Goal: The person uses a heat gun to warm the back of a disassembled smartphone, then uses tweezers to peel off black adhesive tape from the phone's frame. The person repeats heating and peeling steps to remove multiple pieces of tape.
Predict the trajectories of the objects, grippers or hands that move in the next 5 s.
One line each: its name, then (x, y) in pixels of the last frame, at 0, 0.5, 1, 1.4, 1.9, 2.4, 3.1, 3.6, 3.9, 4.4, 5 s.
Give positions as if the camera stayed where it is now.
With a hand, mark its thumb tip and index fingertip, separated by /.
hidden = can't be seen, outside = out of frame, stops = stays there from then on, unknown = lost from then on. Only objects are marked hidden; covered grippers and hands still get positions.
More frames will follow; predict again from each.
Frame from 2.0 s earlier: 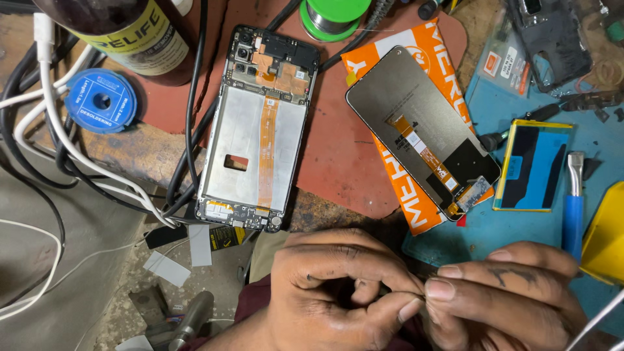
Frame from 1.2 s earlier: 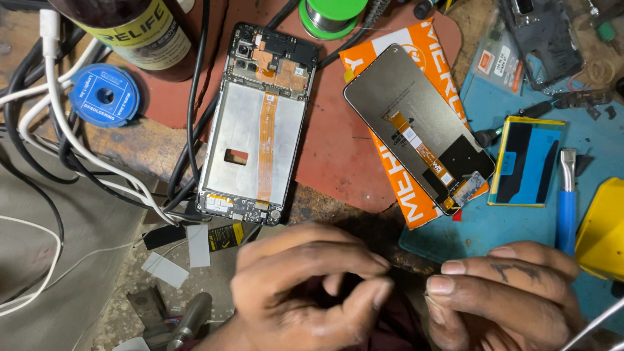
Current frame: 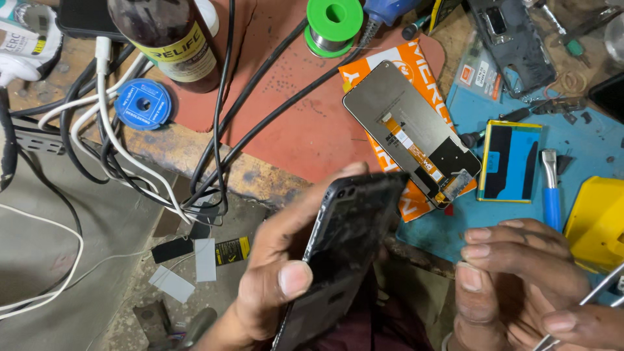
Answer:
disassembled smartphone frame: (341, 263) (397, 316) (410, 327) (396, 331) (309, 315) (313, 312) (325, 305) (326, 301) (325, 298) (346, 311) (349, 298)
curved metal tweezers: (587, 310) (567, 297) (541, 300) (521, 310) (393, 227) (377, 238) (554, 221) (530, 228) stops
black and yellow glue tube: (444, 12) (444, 12) (444, 12) (444, 12) (444, 12) (444, 12) (444, 12) (444, 12) (454, 19) (468, 30) (499, 153)
left hand: (315, 272)/(350, 180) (349, 294)/(410, 242) (387, 278)/(415, 258) (371, 289)/(397, 261) (255, 272)/(286, 244) (259, 266)/(294, 240) (249, 250)/(300, 232) (253, 248)/(312, 222) (246, 245)/(310, 220) (277, 238)/(365, 238) (284, 229)/(371, 225)
right hand: (474, 261)/(494, 269) (451, 269)/(509, 285) (421, 292)/(484, 302) (430, 275)/(505, 299) (365, 198)/(392, 208) (377, 206)/(397, 214) (547, 229)/(566, 228) (598, 157)/(606, 153) (471, 40)/(510, 14) outside/(512, 0) outside/(608, 305)

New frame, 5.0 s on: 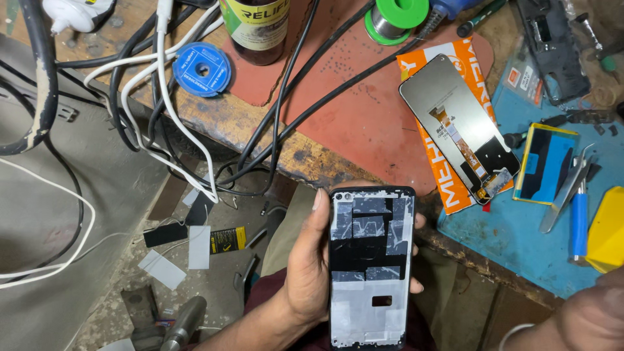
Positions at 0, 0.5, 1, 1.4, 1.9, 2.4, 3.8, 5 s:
disassembled smartphone frame: (371, 268) (381, 276) (390, 282) (398, 285) (396, 285) stops
black and yellow glue tube: (535, 131) (561, 248) (525, 246) (525, 243) (515, 272) (505, 275) (512, 290) (513, 292)
left hand: (316, 192)/(401, 196) (329, 197)/(398, 195) (340, 211)/(400, 204) (344, 215)/(409, 208) (341, 213)/(407, 206) (339, 215)/(403, 205) (336, 212)/(411, 210) (333, 215)/(399, 206)
right hand: outside/(617, 290) outside/(532, 276) (590, 250)/(513, 233) (578, 247)/(512, 232) (547, 309)/(507, 265) (531, 255)/(493, 230) (527, 223)/(468, 211) (545, 262)/(489, 247)

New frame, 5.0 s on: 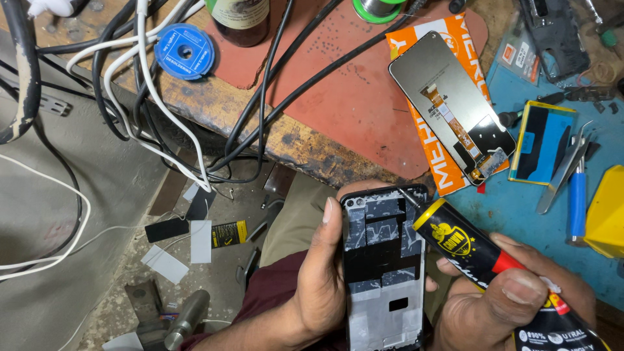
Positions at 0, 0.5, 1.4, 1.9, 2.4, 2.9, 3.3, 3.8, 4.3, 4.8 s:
disassembled smartphone frame: (385, 270) (386, 278) (371, 280) (273, 224) (306, 224) (327, 261) (339, 272) (331, 267) (341, 262) (342, 250)
black and yellow glue tube: (502, 268) (561, 263) (599, 92) (549, 51) (502, 13) stops
left hand: (324, 201)/(392, 191) (324, 190)/(425, 208) (316, 190)/(409, 208) (172, 154)/(285, 132) (221, 156)/(322, 142) (267, 187)/(354, 195) (284, 199)/(370, 210) (275, 198)/(357, 203) (286, 180)/(371, 190) (294, 165)/(360, 151)
right hand: (537, 240)/(483, 229) (580, 310)/(526, 259) outside outside unknown

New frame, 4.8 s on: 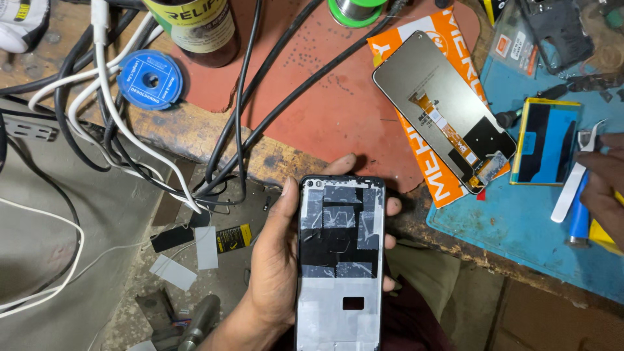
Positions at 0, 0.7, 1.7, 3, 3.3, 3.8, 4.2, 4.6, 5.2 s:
disassembled smartphone frame: (340, 265) (329, 267) (331, 266) (335, 266) (342, 266) (368, 258) stops
curved metal tweezers: (575, 177) (586, 186) (509, 177) (451, 152) (463, 150) (434, 191) (428, 194) (423, 201) (423, 208)
left hand: (284, 180)/(354, 159) (278, 184)/(348, 164) (276, 182)/(349, 165) (280, 180)/(354, 166) (286, 185)/(353, 163) (327, 203)/(371, 174) (353, 206)/(381, 181) stops
right hand: (582, 185)/(581, 160) (587, 178)/(588, 163) (452, 190)/(466, 161) (418, 185)/(421, 160) (417, 180)/(424, 158) (399, 202)/(414, 181) (398, 219)/(407, 187) (398, 226)/(408, 191) (398, 231)/(403, 195)

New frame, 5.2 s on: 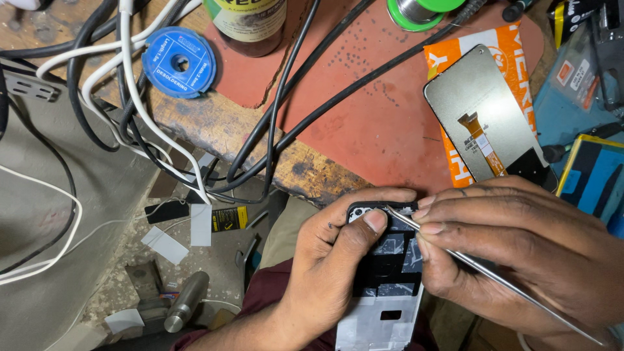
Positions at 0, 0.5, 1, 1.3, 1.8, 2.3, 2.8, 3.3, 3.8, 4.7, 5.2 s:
disassembled smartphone frame: (385, 278) (386, 278) (387, 278) (386, 278) (386, 278) (387, 277) (387, 277) (387, 276) (387, 276) (388, 276) (399, 274)
curved metal tweezers: (492, 275) (490, 278) (504, 261) (506, 259) (508, 258) (509, 259) (509, 258) (510, 258) (511, 257) (512, 259) (480, 290)
right hand: (418, 256)/(433, 223) (417, 254)/(434, 224) (420, 239)/(442, 212) (424, 235)/(444, 208) (426, 235)/(445, 209) (427, 237)/(448, 211) (429, 239)/(449, 211) (433, 239)/(452, 210) (434, 239)/(451, 209) (439, 243)/(460, 223) (457, 279)/(488, 256)

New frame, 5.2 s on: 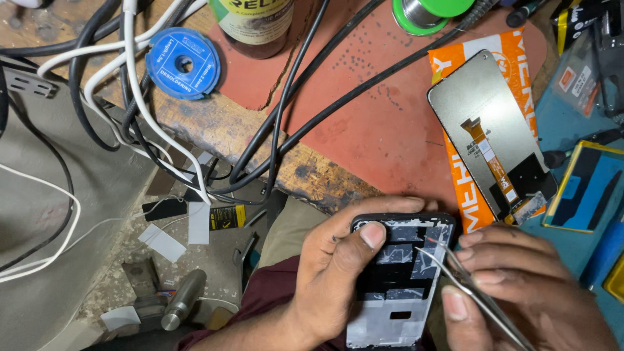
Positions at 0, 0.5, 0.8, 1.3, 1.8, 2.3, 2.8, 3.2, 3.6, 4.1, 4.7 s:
disassembled smartphone frame: (398, 281) (397, 263) (396, 262) (397, 262) (397, 262) (396, 261) (396, 262) (396, 266) (397, 267) (394, 253) (394, 252)
curved metal tweezers: (478, 297) (415, 292) (417, 285) (418, 285) (420, 286) (421, 286) (432, 290) (453, 291) (469, 284) (412, 296) (414, 292)
left hand: (374, 230)/(411, 209) (358, 236)/(405, 207) stops
right hand: (455, 286)/(486, 264) (399, 293)/(430, 291) (397, 282)/(425, 279) (397, 278)/(427, 275) (399, 279)/(428, 274) (403, 282)/(430, 275) (407, 281)/(437, 258) (424, 289)/(457, 273) (422, 264)/(461, 248) (398, 286)/(428, 271) (395, 280)/(420, 270)

